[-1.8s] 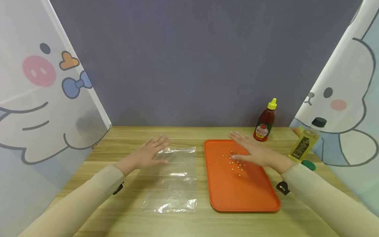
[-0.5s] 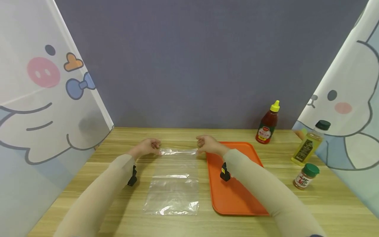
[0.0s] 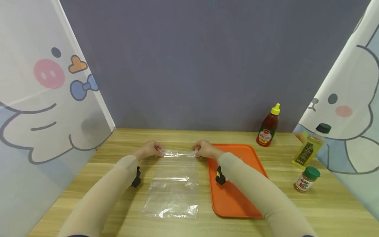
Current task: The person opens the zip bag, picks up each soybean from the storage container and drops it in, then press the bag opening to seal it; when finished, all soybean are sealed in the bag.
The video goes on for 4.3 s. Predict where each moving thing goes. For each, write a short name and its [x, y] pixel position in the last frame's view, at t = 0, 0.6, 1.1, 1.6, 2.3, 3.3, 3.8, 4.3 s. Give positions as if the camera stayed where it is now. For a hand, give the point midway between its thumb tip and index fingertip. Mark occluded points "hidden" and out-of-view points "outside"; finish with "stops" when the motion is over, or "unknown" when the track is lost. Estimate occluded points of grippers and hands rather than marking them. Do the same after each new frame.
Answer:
clear plastic zip bag: [174, 183] [177, 170] [180, 161] [179, 164] [181, 166] [180, 169] stops
left hand: [161, 155] [161, 144] [160, 137] [160, 143] [178, 145] [181, 148] [182, 150] [181, 151]
right hand: [193, 154] [194, 143] [197, 135] [197, 144] [196, 147] [185, 148] stops

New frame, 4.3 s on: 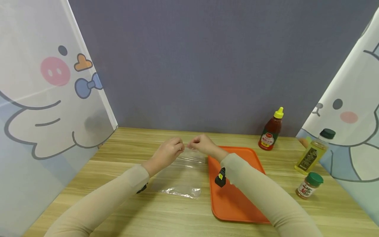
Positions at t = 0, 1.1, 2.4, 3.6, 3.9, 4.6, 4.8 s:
clear plastic zip bag: [179, 171] [181, 174] [185, 178] [187, 178] [190, 177] [187, 179] [186, 179]
left hand: [182, 152] [185, 153] [186, 160] [190, 176] [189, 169] [186, 162] [187, 163]
right hand: [187, 148] [187, 152] [189, 149] [194, 143] [194, 144] [201, 155] [202, 155]

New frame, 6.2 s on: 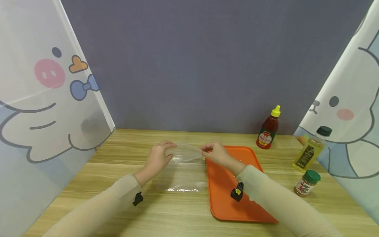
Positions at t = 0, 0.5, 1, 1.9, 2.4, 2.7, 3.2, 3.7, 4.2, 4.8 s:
small yellow soybean: hidden hidden hidden hidden [240, 160] [240, 160] [240, 154] [226, 144] [204, 144] [188, 148]
right hand: [200, 154] [202, 151] [226, 151] [243, 163] [243, 164] [243, 164] [242, 157] [227, 145] [204, 147] [188, 152]

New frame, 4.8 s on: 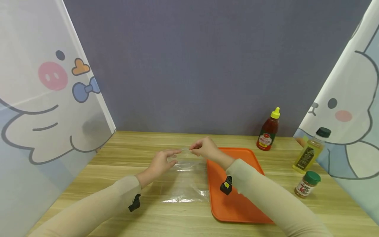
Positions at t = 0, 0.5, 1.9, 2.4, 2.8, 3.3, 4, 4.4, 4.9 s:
small yellow soybean: [234, 159] [234, 159] [234, 159] [234, 160] [234, 159] [234, 151] [217, 144] [200, 147] [190, 150]
right hand: [189, 153] [190, 153] [235, 159] [236, 163] [236, 163] [236, 154] [218, 146] [200, 149] [189, 154]

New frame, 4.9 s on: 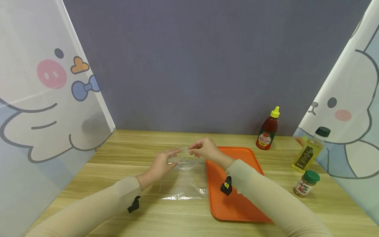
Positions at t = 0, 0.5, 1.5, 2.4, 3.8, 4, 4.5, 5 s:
small yellow soybean: hidden hidden [238, 162] [238, 162] [215, 148] [207, 149] [191, 152] hidden
right hand: [188, 153] [198, 147] [236, 159] [240, 167] [216, 151] [207, 152] [190, 156] [190, 156]

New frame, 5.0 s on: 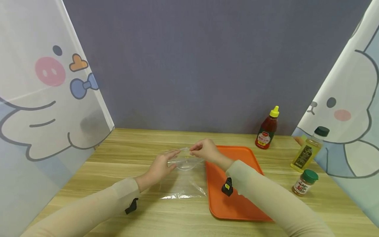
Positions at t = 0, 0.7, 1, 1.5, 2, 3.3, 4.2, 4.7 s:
small yellow soybean: [232, 161] [232, 161] [232, 161] [232, 161] [232, 161] [205, 142] [189, 149] hidden
right hand: [189, 155] [214, 148] [226, 152] [233, 163] [232, 165] [205, 145] [188, 152] [192, 151]

